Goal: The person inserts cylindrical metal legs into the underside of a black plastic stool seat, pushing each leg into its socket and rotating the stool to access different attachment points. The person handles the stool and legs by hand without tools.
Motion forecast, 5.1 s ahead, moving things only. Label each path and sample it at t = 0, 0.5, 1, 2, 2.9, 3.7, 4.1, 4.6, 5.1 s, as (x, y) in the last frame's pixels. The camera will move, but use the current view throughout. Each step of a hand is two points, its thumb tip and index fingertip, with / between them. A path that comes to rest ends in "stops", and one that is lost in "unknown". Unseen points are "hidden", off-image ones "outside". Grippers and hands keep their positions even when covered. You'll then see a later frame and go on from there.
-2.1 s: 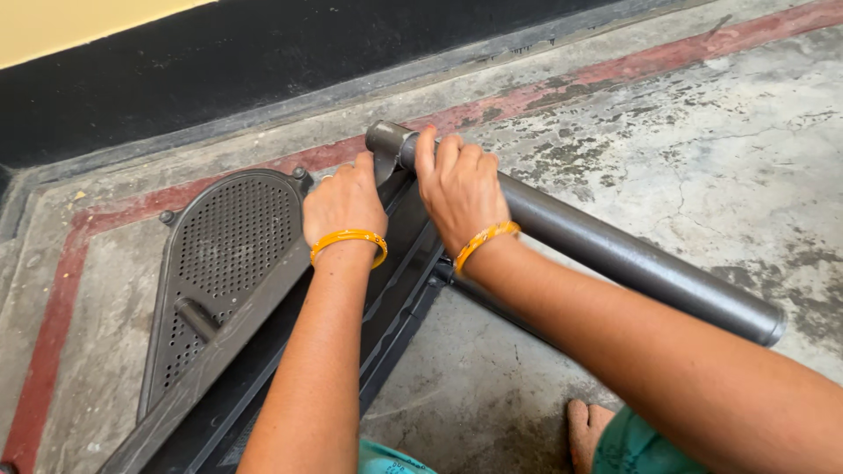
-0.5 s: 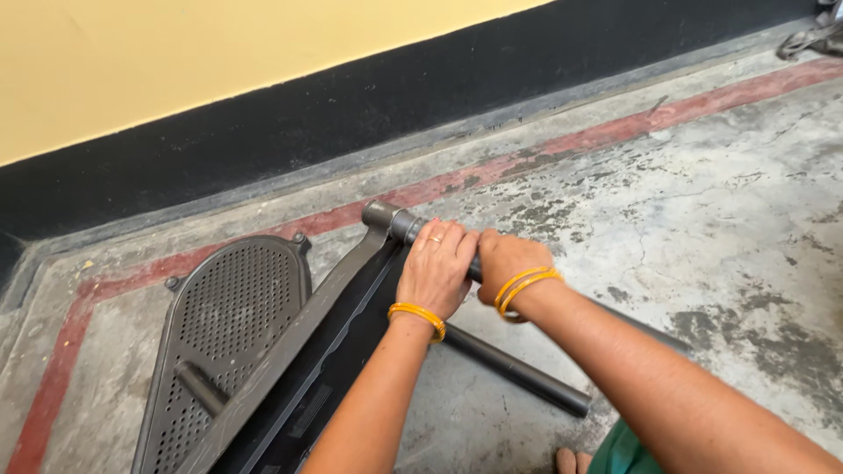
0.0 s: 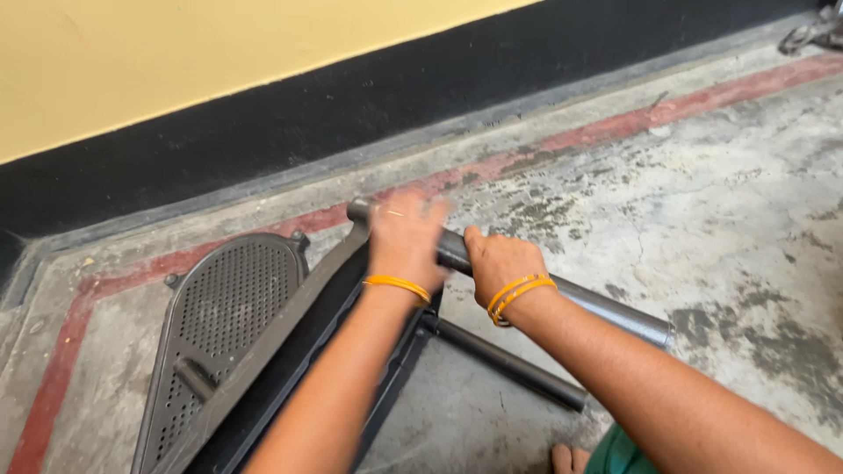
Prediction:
dark grey cylindrical leg: (529, 282) (522, 269) (520, 282) (473, 273) (513, 282) (512, 260) (502, 276) (503, 267) (507, 266)
black plastic stool seat: (296, 375) (294, 424) (294, 426) (311, 411) (285, 392) (281, 399) (271, 405) (268, 404) (265, 409)
left hand: (432, 263)/(433, 207) (326, 271)/(321, 267) (327, 293)/(321, 285) (363, 298)/(299, 229) (441, 256)/(455, 217) (439, 260)/(446, 239) (429, 258)/(435, 239) (430, 253)/(438, 236) (431, 270)/(441, 248)
right hand: (489, 272)/(481, 248) (497, 276)/(479, 245) (478, 283)/(468, 259) (431, 293)/(436, 254) (479, 266)/(479, 253) (487, 265)/(476, 234) (487, 286)/(478, 255) (483, 269)/(477, 252) (485, 272)/(478, 252)

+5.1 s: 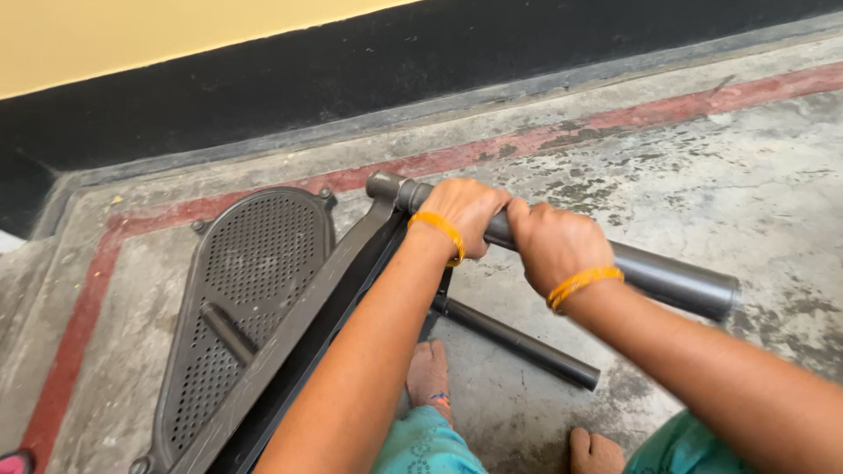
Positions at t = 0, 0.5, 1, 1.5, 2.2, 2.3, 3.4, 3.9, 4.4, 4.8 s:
dark grey cylindrical leg: (564, 246) (567, 243) (565, 255) (578, 260) (567, 265) (580, 252) (96, 297) outside (112, 377) (138, 384)
black plastic stool seat: (296, 362) (311, 352) (313, 364) (316, 379) (298, 387) (307, 386) (363, 386) stops
left hand: (480, 242)/(494, 220) (471, 240)/(489, 219) (471, 231)/(489, 194) (384, 213)/(372, 203) (384, 216)/(383, 169) (386, 216)/(385, 170) (165, 278)/(204, 267) (93, 333)/(168, 336) (203, 378)/(190, 357) (234, 393)/(215, 384)
right hand: (539, 249)/(534, 228) (527, 227)/(525, 208) (524, 273)/(524, 239) (531, 269)/(522, 244) (466, 254)/(473, 250) (475, 249)/(477, 239) (200, 269)/(117, 235) (182, 385)/(111, 352) (264, 357)/(236, 329) (247, 341)/(227, 329)

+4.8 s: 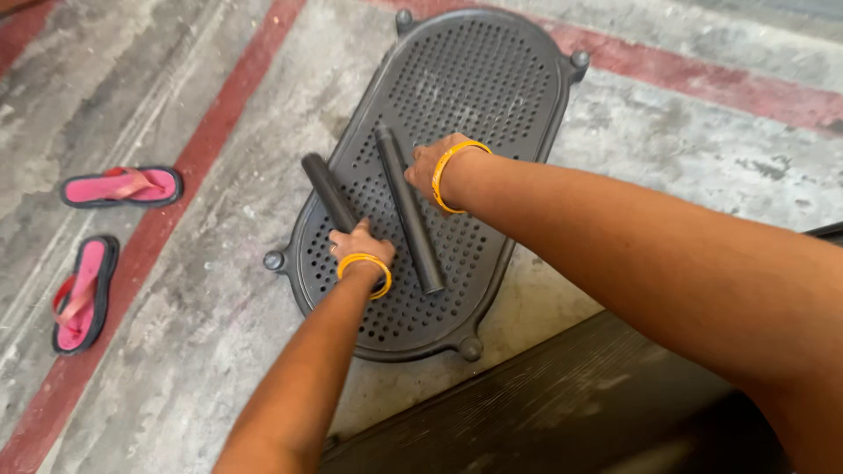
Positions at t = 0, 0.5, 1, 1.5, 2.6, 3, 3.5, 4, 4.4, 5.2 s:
dark grey cylindrical leg: (345, 221) (493, 202) stops
dark grey cylindrical leg: (410, 208) (408, 203) (406, 131) outside outside outside outside outside outside outside
black plastic stool seat: (593, 408) (593, 408) (593, 408) (593, 408) (557, 365) (547, 373) (540, 374) (530, 376) (522, 343) (547, 343)
left hand: (381, 245)/(363, 221) (430, 239)/(404, 216) (444, 155)/(389, 133) (553, 115)/(528, 103) outside outside outside outside outside outside
right hand: (445, 215)/(423, 184) (430, 227)/(419, 203) (392, 141)/(421, 121) outside outside outside outside outside outside outside

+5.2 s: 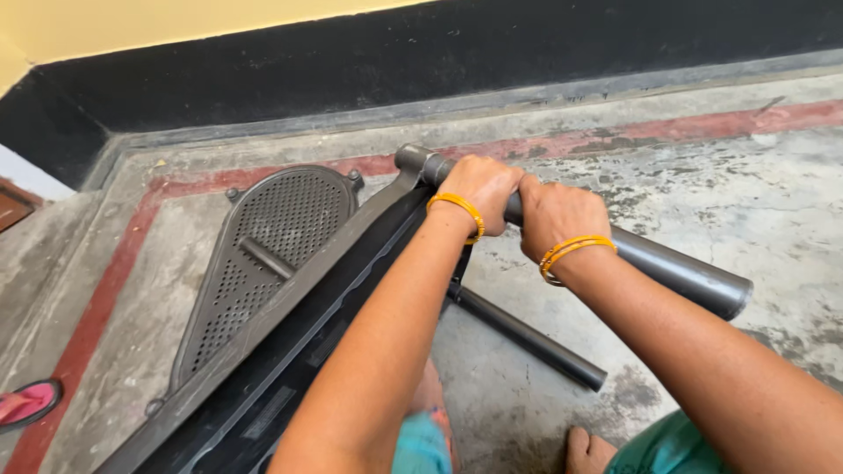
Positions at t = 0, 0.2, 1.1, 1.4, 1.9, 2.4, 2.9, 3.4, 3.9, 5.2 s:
dark grey cylindrical leg: (580, 229) (584, 243) (562, 220) (557, 208) (554, 233) (554, 234) (569, 232) (561, 227) (565, 235) (565, 245)
black plastic stool seat: (310, 336) (317, 321) (331, 299) (334, 300) (331, 330) (324, 328) (319, 326) (314, 329) (308, 330) (299, 330)
left hand: (495, 215)/(510, 195) (502, 220)/(515, 200) (475, 205)/(487, 181) (403, 180)/(389, 157) (413, 185)/(399, 178) (411, 183)/(398, 173) stops
right hand: (539, 217)/(539, 201) (537, 213)/(539, 202) (514, 220)/(525, 199) (497, 191)/(500, 177) (477, 220)/(483, 202) (482, 213)/(486, 189) (486, 198)/(488, 188) (474, 184)/(476, 176) (466, 186)/(467, 171) (456, 184)/(452, 153)

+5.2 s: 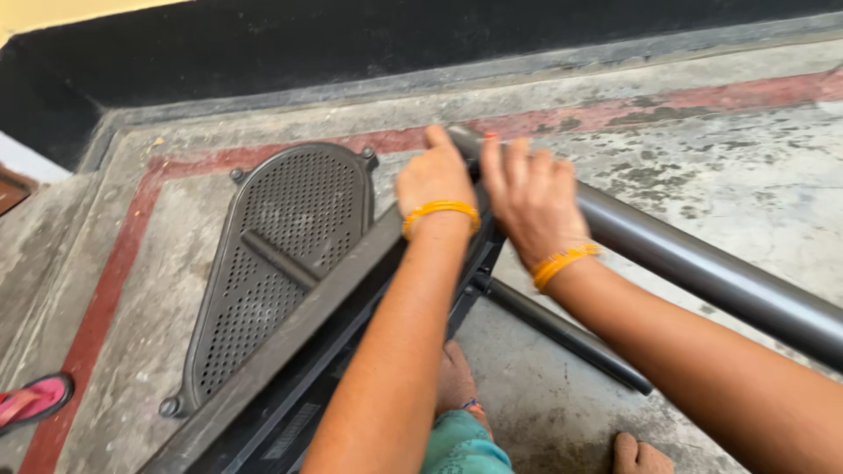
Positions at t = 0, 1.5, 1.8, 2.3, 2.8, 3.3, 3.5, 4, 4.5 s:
dark grey cylindrical leg: (655, 246) (664, 219) (635, 213) (656, 231) (652, 233) (659, 247) (667, 228) (665, 248) (672, 219)
left hand: (449, 161)/(432, 148) (441, 153)/(426, 142) (438, 154)/(420, 141) (432, 163)/(416, 142) (438, 166)/(421, 149) (441, 161)/(423, 142) stops
right hand: (514, 168)/(511, 130) (521, 162)/(521, 152) (511, 190)/(513, 173) (520, 191)/(522, 177) (515, 166)/(517, 155) (525, 160)/(527, 142) (526, 163)/(529, 151) (530, 159)/(532, 152) (525, 183)/(533, 162)

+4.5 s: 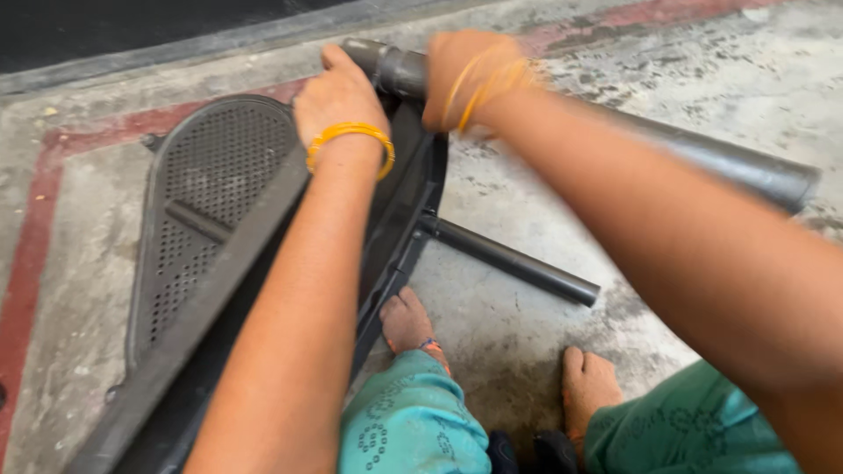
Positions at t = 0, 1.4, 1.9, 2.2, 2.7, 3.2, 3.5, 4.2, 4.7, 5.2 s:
dark grey cylindrical leg: (590, 128) (588, 148) (599, 149) (593, 148) (594, 147) (599, 142) (606, 124) (620, 147) (610, 130) (615, 149)
black plastic stool seat: (250, 296) (279, 295) (287, 282) (284, 272) (282, 271) (274, 278) (282, 274) (298, 278) (273, 284) (274, 291)
left hand: (353, 92)/(326, 69) (360, 107)/(334, 65) (491, 112)/(511, 91) (474, 133)/(492, 104) (476, 114)/(495, 87) (476, 110)/(489, 83) (472, 111)/(488, 90) (483, 130)/(500, 105) (475, 93)/(489, 81) (490, 91)/(504, 80)
right hand: (442, 106)/(449, 82) (484, 134)/(475, 82) (543, 174)/(562, 128) (538, 170)/(552, 131) (556, 142)/(554, 118) (550, 126)/(544, 107) (549, 118)/(547, 97) (550, 119)/(552, 100) (535, 120)/(537, 97) (538, 136)/(544, 107)

